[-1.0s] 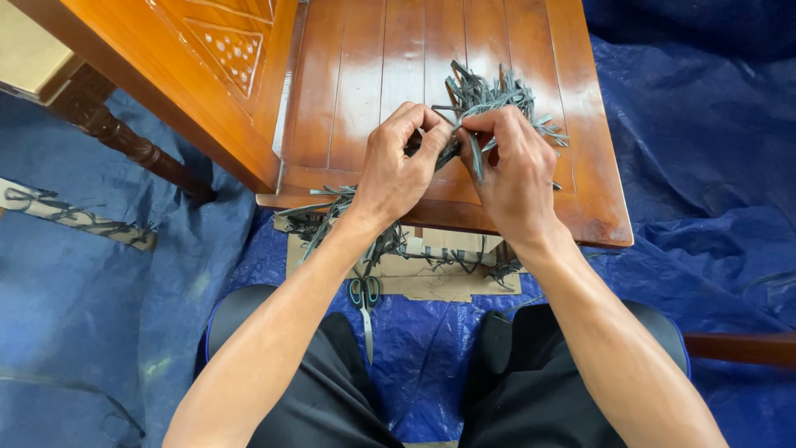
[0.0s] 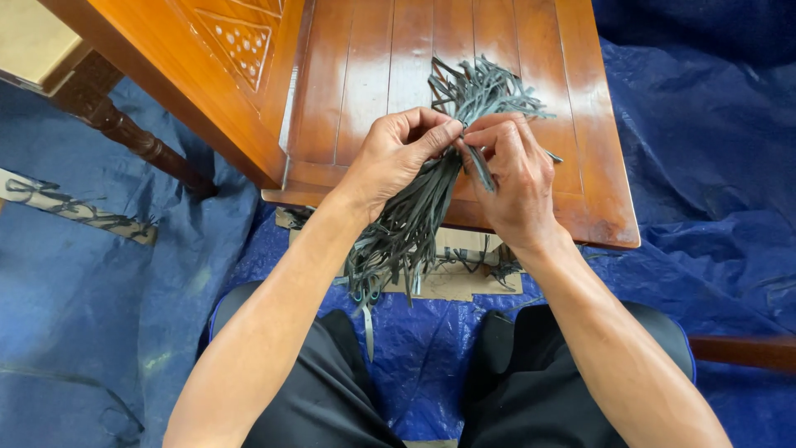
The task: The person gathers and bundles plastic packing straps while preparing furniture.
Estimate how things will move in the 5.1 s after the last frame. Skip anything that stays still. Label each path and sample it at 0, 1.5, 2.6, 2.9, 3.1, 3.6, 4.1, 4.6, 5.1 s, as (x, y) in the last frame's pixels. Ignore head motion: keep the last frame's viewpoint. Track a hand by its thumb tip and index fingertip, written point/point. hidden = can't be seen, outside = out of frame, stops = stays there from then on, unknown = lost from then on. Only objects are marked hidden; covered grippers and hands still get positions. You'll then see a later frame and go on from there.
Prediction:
bundle of dark grey plastic straps: (438, 162) (454, 119) (451, 130) (447, 152) (439, 167) (423, 171) (442, 162) stops
left hand: (457, 125)/(460, 140) (398, 82)/(394, 59) (405, 104)/(409, 105) (414, 97)/(417, 95) (443, 112)/(440, 103) (467, 130)/(461, 115) (448, 143)/(439, 132) stops
right hand: (461, 142)/(478, 140) (497, 107)/(502, 120) (484, 105)/(481, 112) (464, 118)/(461, 121) (446, 134)/(449, 137) (436, 160)/(434, 175) (459, 132)/(453, 146) (462, 135)/(461, 136) (457, 136)/(462, 140)

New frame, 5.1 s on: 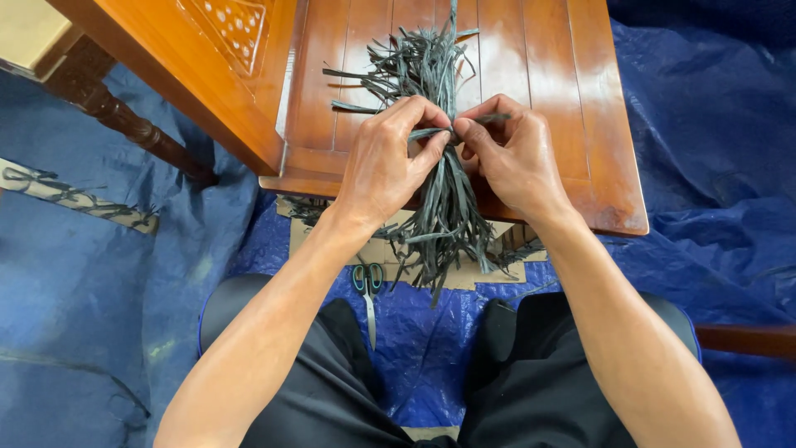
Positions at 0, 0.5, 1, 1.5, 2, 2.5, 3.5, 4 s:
bundle of dark grey plastic straps: (445, 149) (445, 146) (450, 145) (447, 145) (452, 145) (452, 148) (459, 149) (477, 147)
left hand: (446, 136)/(439, 124) (446, 124)/(440, 96) (458, 135)/(441, 124) (451, 138)/(439, 133) (448, 143)/(449, 133) (455, 163)/(458, 147) (444, 149)/(442, 144) (453, 163)/(452, 146)
right hand: (459, 124)/(464, 128) (458, 133)/(462, 132) (472, 124)/(472, 124) (464, 126)/(466, 134) (465, 124)/(457, 130) (465, 130)/(465, 153) (489, 104)/(495, 120) (488, 135)/(486, 127)

